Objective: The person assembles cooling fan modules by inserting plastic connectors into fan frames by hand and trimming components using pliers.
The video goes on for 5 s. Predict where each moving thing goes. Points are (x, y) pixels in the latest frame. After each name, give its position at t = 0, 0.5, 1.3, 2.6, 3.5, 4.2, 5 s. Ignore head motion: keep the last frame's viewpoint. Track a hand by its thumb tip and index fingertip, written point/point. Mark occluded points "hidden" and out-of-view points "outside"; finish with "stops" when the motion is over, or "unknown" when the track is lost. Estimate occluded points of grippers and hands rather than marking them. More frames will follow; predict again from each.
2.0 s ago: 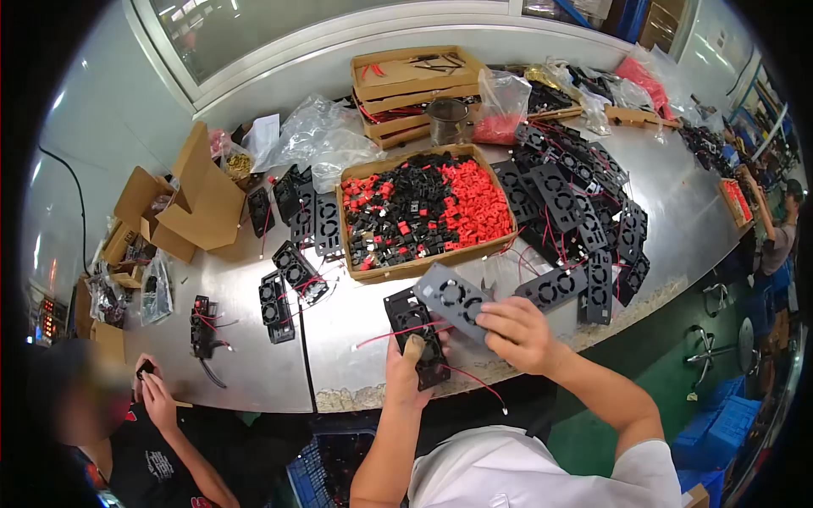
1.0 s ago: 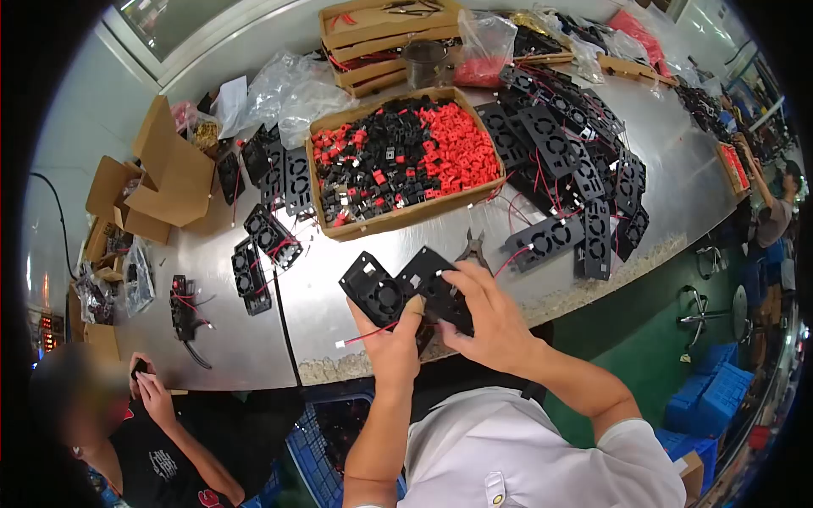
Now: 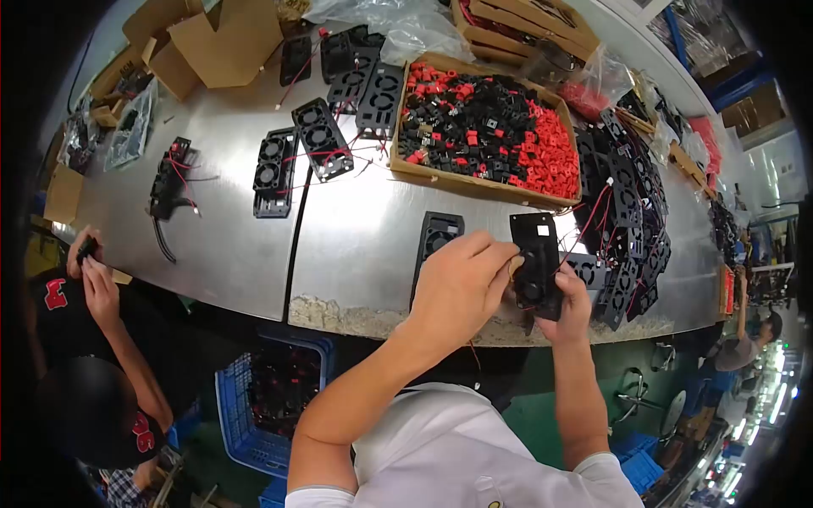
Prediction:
black dual-fan module with red wires: (437, 254) (437, 254) (493, 255) (484, 306) (427, 294) (408, 307) (472, 295)
black dual-fan module with red wires: (536, 264) (571, 253) (614, 262) stops
left hand: (506, 263)/(511, 251) (477, 255)/(477, 243) (475, 235)/(436, 185) (465, 310)/(454, 269) (432, 284)/(415, 226) (440, 317)/(405, 232) (430, 274)/(431, 245)
right hand: (561, 274)/(529, 248) (601, 258)/(565, 227) (484, 311)/(516, 259) (542, 308)/(542, 273) (481, 311)/(451, 281) (491, 138)/(491, 128) (475, 284)/(471, 255)

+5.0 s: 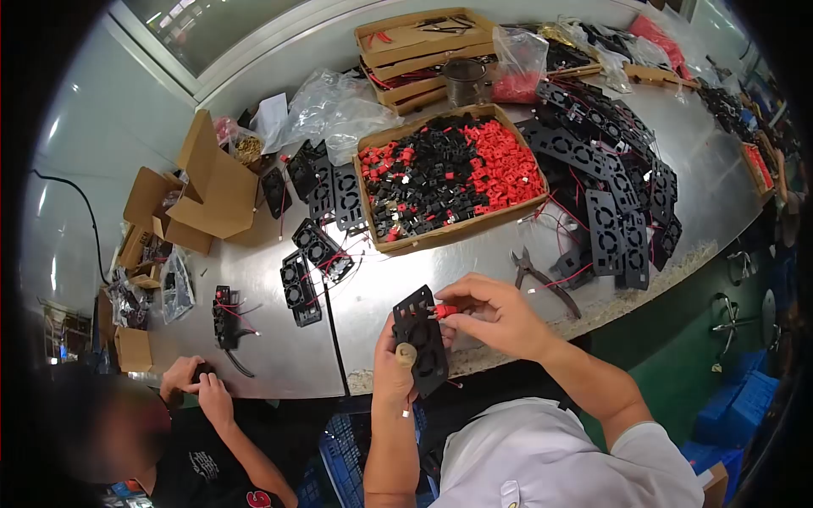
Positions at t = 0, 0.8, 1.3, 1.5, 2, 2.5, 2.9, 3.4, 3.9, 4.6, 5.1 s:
black dual-fan module with red wires: (420, 340) (441, 344) (447, 325) (439, 325) (427, 326) (432, 327) (433, 327) (432, 326) (436, 325) stops
small red and black connector: (442, 310) (459, 327) hidden hidden hidden (451, 311) stops
left hand: (407, 331)/(416, 303) (466, 367)/(441, 319) (460, 349)/(442, 309) (452, 342)/(442, 302) (446, 347)/(433, 302) stops
right hand: (451, 322)/(439, 302) (460, 335)/(458, 317) (474, 320)/(463, 295) (466, 318)/(455, 295) (455, 319)/(450, 304) (460, 317)/(457, 303) (460, 319)/(459, 306) (460, 316)/(459, 303) (494, 194)/(488, 188) (484, 258)/(477, 253) (490, 284)/(480, 269)

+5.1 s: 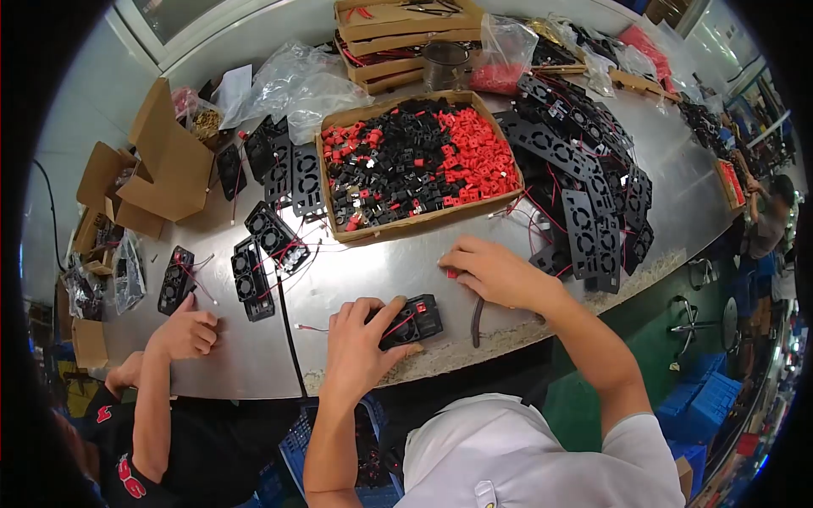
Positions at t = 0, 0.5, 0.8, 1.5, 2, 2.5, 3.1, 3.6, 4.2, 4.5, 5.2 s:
dark-handled cutting pliers: (489, 296) (489, 296) (489, 296) (489, 296) (489, 296) (489, 296) (491, 309) (457, 369) (503, 298) (487, 283) (449, 290)
red plastic connector cap: (452, 273) (420, 309) (420, 310) (442, 273) (419, 309) stops
right hand: (458, 282)/(447, 266) (427, 317)/(424, 303) (427, 318)/(423, 305) (449, 280)/(449, 267) (423, 319)/(424, 306) (515, 307)/(474, 295) (507, 306)/(479, 284) (443, 383)/(416, 321) (579, 262)/(461, 243) (545, 214)/(470, 216) (535, 212)/(461, 217)

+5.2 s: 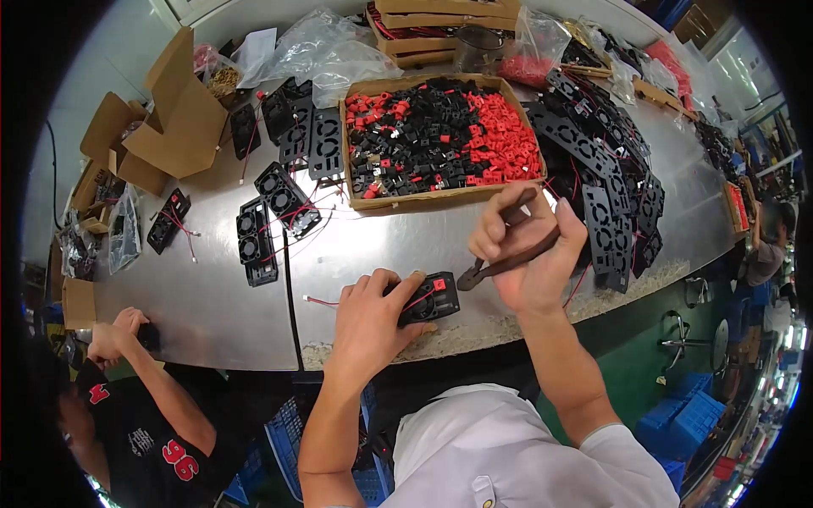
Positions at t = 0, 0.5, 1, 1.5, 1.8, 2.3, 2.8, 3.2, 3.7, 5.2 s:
black dual-fan module with red wires: (418, 300) (417, 300) (418, 300) (419, 301) (419, 300) (421, 300) (421, 299) (423, 300) (413, 296) (430, 288)
dark-handled cutting pliers: (497, 255) (446, 264) (450, 263) (432, 260) (423, 259) (447, 277) (448, 282) (439, 288) (402, 230) (530, 246)
right hand: (571, 194)/(498, 190) (536, 227)/(463, 232) (548, 227)/(469, 230) (519, 230)/(448, 237) (541, 242)/(460, 239) (559, 254)/(468, 219) (559, 256)/(470, 220) (550, 266)/(468, 238) (519, 322)/(446, 311) (592, 198)/(500, 183)

